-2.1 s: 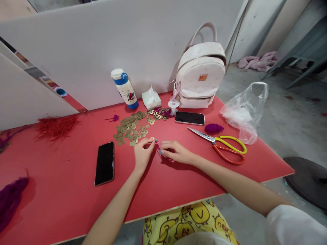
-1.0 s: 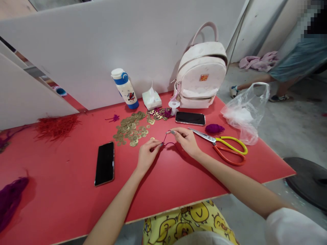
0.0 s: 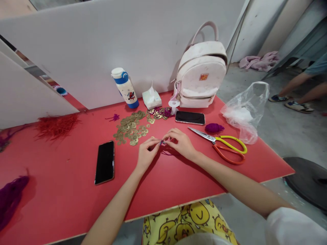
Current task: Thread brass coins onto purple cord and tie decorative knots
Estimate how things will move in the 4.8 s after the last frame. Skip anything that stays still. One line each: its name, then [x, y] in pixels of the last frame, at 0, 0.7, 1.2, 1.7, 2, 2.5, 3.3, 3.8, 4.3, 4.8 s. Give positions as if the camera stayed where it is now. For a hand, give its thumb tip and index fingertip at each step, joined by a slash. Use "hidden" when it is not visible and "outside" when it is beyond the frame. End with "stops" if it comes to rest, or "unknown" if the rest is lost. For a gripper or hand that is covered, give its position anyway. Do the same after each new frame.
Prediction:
right hand: [164, 141]/[163, 142] [162, 143]/[162, 145] [163, 141]/[162, 142] [166, 136]/[166, 138] [163, 142]/[165, 142] [178, 122]/[179, 120] [161, 148]/[160, 150] [164, 145]/[159, 143] [167, 136]/[168, 143] [172, 127]/[172, 135]

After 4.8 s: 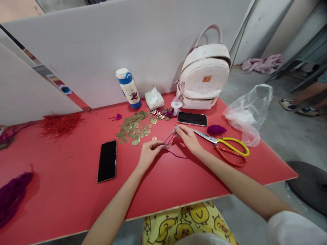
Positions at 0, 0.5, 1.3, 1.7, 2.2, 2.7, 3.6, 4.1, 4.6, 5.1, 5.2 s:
purple cord: [169, 144] [163, 140] [161, 141] [161, 140] [166, 143] [163, 143] [167, 142] [159, 143] stops
left hand: [165, 146]/[166, 144] [161, 141]/[161, 142] [158, 140]/[160, 142] [158, 140]/[160, 142] [165, 148]/[167, 149] [159, 142]/[161, 142] [162, 143]/[163, 146] [155, 139]/[157, 140] stops
right hand: [175, 128]/[174, 135] [166, 140]/[164, 142] [163, 144]/[162, 143] [161, 150]/[161, 151] [166, 140]/[165, 144] [162, 148]/[162, 150] [177, 132]/[173, 127] [171, 147]/[158, 144] [162, 147]/[157, 144] [159, 155]/[161, 154] [160, 152]/[162, 154]

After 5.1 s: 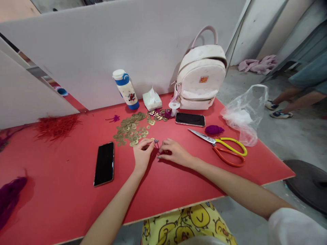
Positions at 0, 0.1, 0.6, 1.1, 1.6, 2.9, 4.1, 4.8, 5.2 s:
purple cord: [157, 146] [158, 145] [164, 143] [166, 142] [164, 145] [164, 146] [162, 143] [160, 146] [161, 149]
left hand: [155, 141]/[156, 142] [155, 141]/[156, 142] [161, 146]/[163, 146] [162, 146]/[164, 146] [161, 145]/[163, 145] [162, 146]/[164, 145] [160, 145]/[160, 143] [161, 145]/[161, 143] [163, 148]/[163, 146]
right hand: [158, 157]/[159, 156] [158, 154]/[161, 156] [168, 136]/[168, 142] [171, 131]/[168, 137] [166, 137]/[166, 141] [164, 142]/[167, 142] [179, 122]/[176, 121] [161, 149]/[161, 150] [161, 151]/[158, 151]

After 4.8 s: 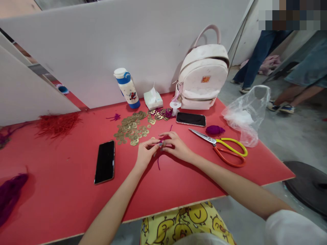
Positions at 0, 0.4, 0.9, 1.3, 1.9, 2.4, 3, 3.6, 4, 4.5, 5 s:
purple cord: [160, 146] [162, 148] [161, 145] [163, 146] [162, 145] [159, 143] [162, 142] [160, 144] [164, 144] [168, 147] [163, 145]
left hand: [161, 144]/[161, 142] [163, 147]/[163, 146] [161, 144]/[160, 142] [163, 146]/[162, 142] [159, 141]/[158, 141] [158, 140]/[157, 141] [161, 145]/[162, 145] [158, 143]/[158, 144] [161, 144]/[164, 145] [167, 150]/[166, 153] [157, 141]/[157, 142]
right hand: [161, 148]/[161, 149] [161, 151]/[159, 150] [167, 138]/[163, 143] [176, 128]/[175, 138] [168, 135]/[165, 135] [171, 134]/[167, 130] [164, 142]/[164, 147] [162, 145]/[162, 150] [164, 142]/[164, 147] [170, 136]/[171, 141] [177, 139]/[167, 142]

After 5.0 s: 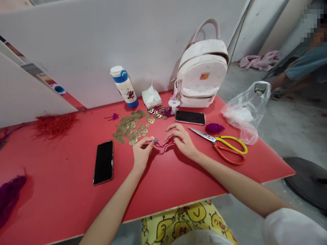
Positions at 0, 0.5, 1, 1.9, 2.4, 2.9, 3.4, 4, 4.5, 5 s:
purple cord: [162, 145] [158, 145] [154, 143] [163, 143] [164, 141] [164, 146] [160, 145] [159, 145] [162, 144] [163, 143]
left hand: [156, 140]/[156, 141] [155, 140]/[155, 141] [152, 140]/[152, 140] [160, 144]/[162, 144] [161, 144]/[164, 143] [159, 143]/[161, 143] [158, 142]/[159, 142] [157, 142]/[158, 143] [161, 144]/[161, 146] [161, 144]/[163, 144]
right hand: [176, 139]/[166, 141] [170, 146]/[158, 146] [155, 156]/[156, 155] [167, 133]/[166, 139] [165, 137]/[162, 141] [169, 133]/[167, 143] [159, 148]/[161, 146] [159, 150]/[160, 149] [164, 140]/[163, 142] [164, 138]/[164, 141]

